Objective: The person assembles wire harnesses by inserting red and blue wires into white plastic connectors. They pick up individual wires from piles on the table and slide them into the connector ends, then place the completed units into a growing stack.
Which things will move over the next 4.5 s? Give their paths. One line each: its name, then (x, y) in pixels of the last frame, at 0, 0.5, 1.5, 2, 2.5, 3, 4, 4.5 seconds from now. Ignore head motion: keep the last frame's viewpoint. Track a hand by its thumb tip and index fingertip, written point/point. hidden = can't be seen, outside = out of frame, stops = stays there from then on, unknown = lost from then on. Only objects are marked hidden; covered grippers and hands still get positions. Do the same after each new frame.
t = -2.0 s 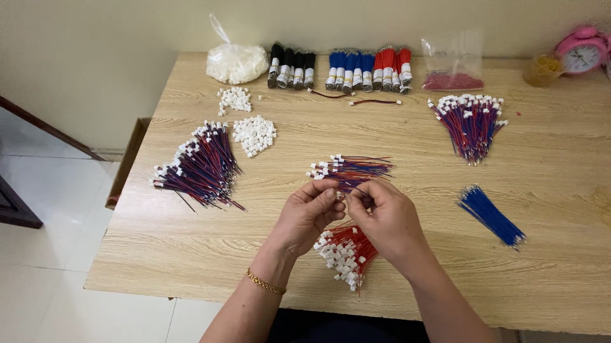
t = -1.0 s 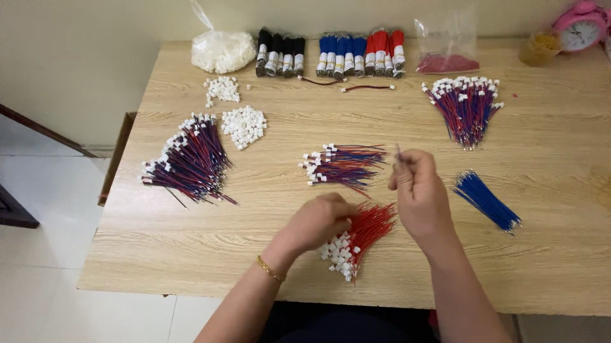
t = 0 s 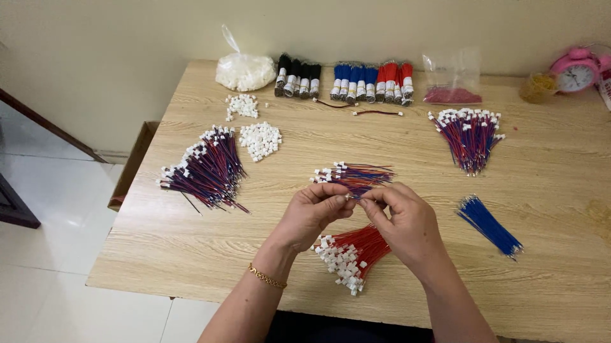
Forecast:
small bunch of blue wires: hidden hidden hidden (479, 215) (522, 184) (507, 168) (542, 175) (439, 186)
red wire with white connector: (350, 197) (350, 199) (332, 183) (348, 200) stops
left hand: (345, 200)/(347, 191) (342, 201)/(345, 193) (339, 186)/(338, 170) (323, 200)/(323, 188) (347, 210)/(350, 196) (347, 219)/(354, 203) (402, 234)/(413, 233) (399, 234)/(409, 235)
right hand: (365, 201)/(364, 198) (362, 203)/(363, 203) (437, 192)/(447, 182) (481, 209)/(485, 212) (528, 191)/(520, 187) (508, 175)/(501, 172) (519, 174)/(517, 177) (423, 188)/(414, 181)

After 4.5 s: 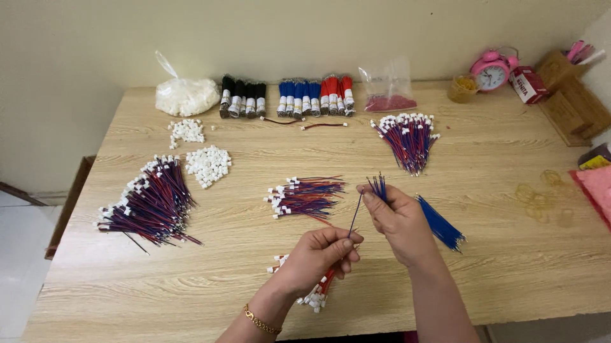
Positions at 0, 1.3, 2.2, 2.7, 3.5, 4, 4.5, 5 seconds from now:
small bunch of blue wires: (380, 191) (392, 182) (336, 208) (318, 217) (309, 198) (322, 208) (320, 212) (316, 212)
red wire with white connector: hidden hidden hidden (295, 255) (281, 219) (302, 211) (302, 214) (302, 217)
left hand: (351, 243)/(360, 241) (346, 239)/(352, 239) (298, 219)/(295, 202) (288, 255)/(290, 251) (278, 231)/(284, 223) (295, 214)/(299, 204) (296, 216)/(300, 208) (295, 218)/(300, 209)
right hand: (366, 196)/(358, 189) (377, 181)/(373, 182) (328, 210)/(325, 208) (320, 227)/(318, 229) (305, 215)/(305, 210) (310, 214)/(312, 212) (309, 216)/(314, 218) (312, 221)/(315, 220)

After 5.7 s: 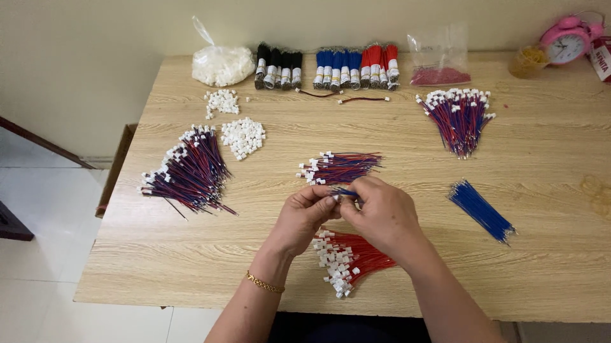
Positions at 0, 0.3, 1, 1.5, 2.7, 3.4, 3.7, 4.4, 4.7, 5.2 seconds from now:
small bunch of blue wires: (347, 193) (353, 190) (364, 187) (359, 193) (356, 190) (351, 189) (354, 190) (351, 192) (396, 162) (357, 195)
red wire with white connector: hidden hidden (332, 228) (330, 197) (336, 195) (334, 192) (337, 193) (334, 193) (336, 192) (330, 199)
left hand: (334, 198)/(337, 191) (334, 194)/(336, 187) (323, 226)/(323, 221) (330, 197)/(333, 189) (326, 195)/(334, 187) (329, 193)/(334, 185) (329, 192)/(334, 185) (329, 192)/(334, 185) (320, 196)/(323, 179) (332, 223)/(330, 217)
right hand: (346, 201)/(350, 200) (344, 197)/(348, 194) (353, 188)/(353, 189) (346, 194)/(340, 192) (343, 194)/(349, 194) (343, 192)/(351, 193) (343, 192)/(349, 194) (337, 196)/(340, 197) (384, 162)/(379, 166) (353, 201)/(350, 199)

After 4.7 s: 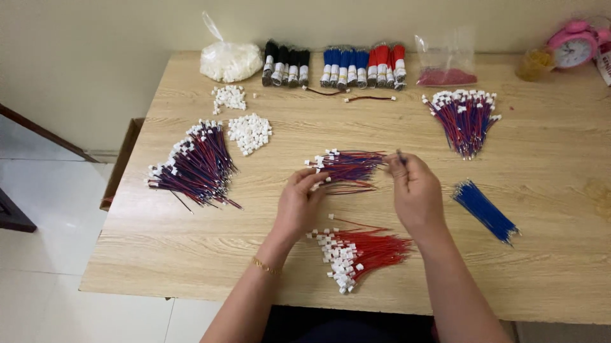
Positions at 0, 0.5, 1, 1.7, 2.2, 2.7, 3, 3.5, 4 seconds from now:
small bunch of blue wires: (402, 161) (362, 193) (362, 206) (370, 200) (363, 196) (361, 186) (359, 182) (411, 152) (372, 184)
red wire with white connector: (357, 224) (338, 224) (335, 212) (339, 204) (339, 198) (342, 185) (345, 181) (346, 180) (340, 187)
left hand: (324, 193)/(328, 177) (335, 221)/(333, 215) (340, 205)/(341, 198) (334, 197)/(342, 189) (333, 196)/(340, 188) (335, 190)/(341, 183) (338, 187)/(342, 180) (331, 190)/(339, 176) (339, 229)/(336, 228)
right hand: (390, 160)/(385, 165) (358, 198)/(355, 196) (350, 210)/(348, 206) (352, 201)/(354, 198) (350, 200)/(354, 197) (350, 187)/(354, 187) (347, 183)/(354, 190) (402, 153)/(394, 154) (362, 181)/(362, 182)

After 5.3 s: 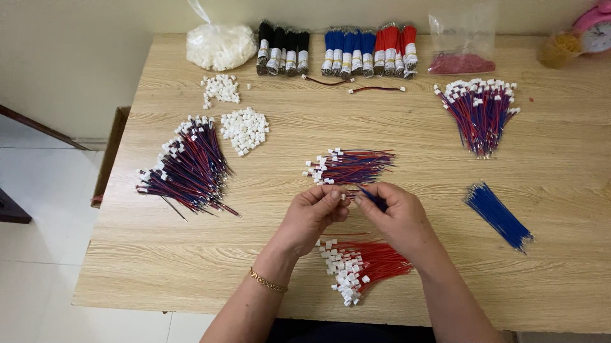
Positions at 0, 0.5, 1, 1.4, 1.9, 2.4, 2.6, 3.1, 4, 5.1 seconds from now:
small bunch of blue wires: (373, 198) (370, 200) (369, 199) (368, 199) (367, 198) (366, 196) (402, 176) (380, 202) (372, 201) (365, 197)
red wire with white connector: hidden hidden hidden hidden hidden (343, 234) (343, 234) (326, 232) (346, 199) (347, 196)
left hand: (339, 192)/(346, 192) (337, 191)/(344, 193) (339, 191)/(344, 195) (338, 192)/(345, 194) (339, 194)/(345, 196) (342, 189)/(346, 192) (341, 190)/(336, 168) (311, 234)/(310, 229) (336, 193)/(340, 195) (341, 192)/(344, 195)
right hand: (358, 201)/(357, 198) (359, 203)/(361, 203) (362, 203)/(363, 198) (361, 202)/(364, 201) (360, 203)/(364, 205) (357, 198)/(355, 194) (392, 169)/(382, 165) (367, 201)/(363, 197) (353, 206)/(356, 202) (348, 204)/(353, 205)

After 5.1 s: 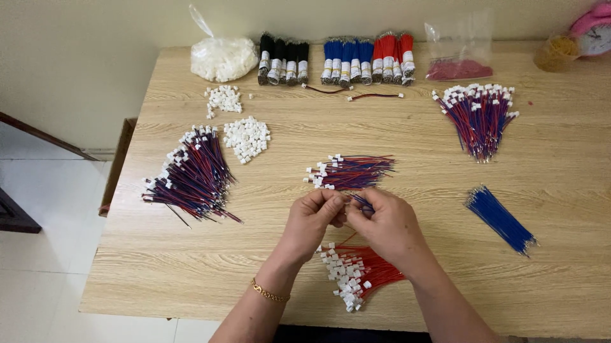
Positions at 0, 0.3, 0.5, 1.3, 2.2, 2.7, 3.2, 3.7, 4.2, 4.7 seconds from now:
small bunch of blue wires: (363, 203) (372, 190) (397, 178) (367, 206) (366, 202) (367, 204) (365, 203) (366, 201) (364, 204) (397, 184)
red wire with white connector: hidden (358, 230) (358, 230) (349, 203) (346, 200) (347, 200) stops
left hand: (340, 198)/(344, 201) (336, 188)/(338, 189) (338, 202)/(338, 189) (344, 205)/(345, 198) (335, 200)/(342, 191) (337, 201)/(342, 191) (338, 201)/(343, 191) (337, 201)/(341, 190) (340, 202)/(343, 193) (338, 204)/(337, 180)
right hand: (347, 210)/(351, 210) (363, 183)/(358, 187) (388, 176)/(380, 179) (358, 208)/(353, 206) (355, 205)/(358, 203) (357, 204)/(362, 205) (352, 204)/(358, 206) (353, 203)/(359, 203) (351, 204)/(356, 206) (388, 178)/(381, 179)

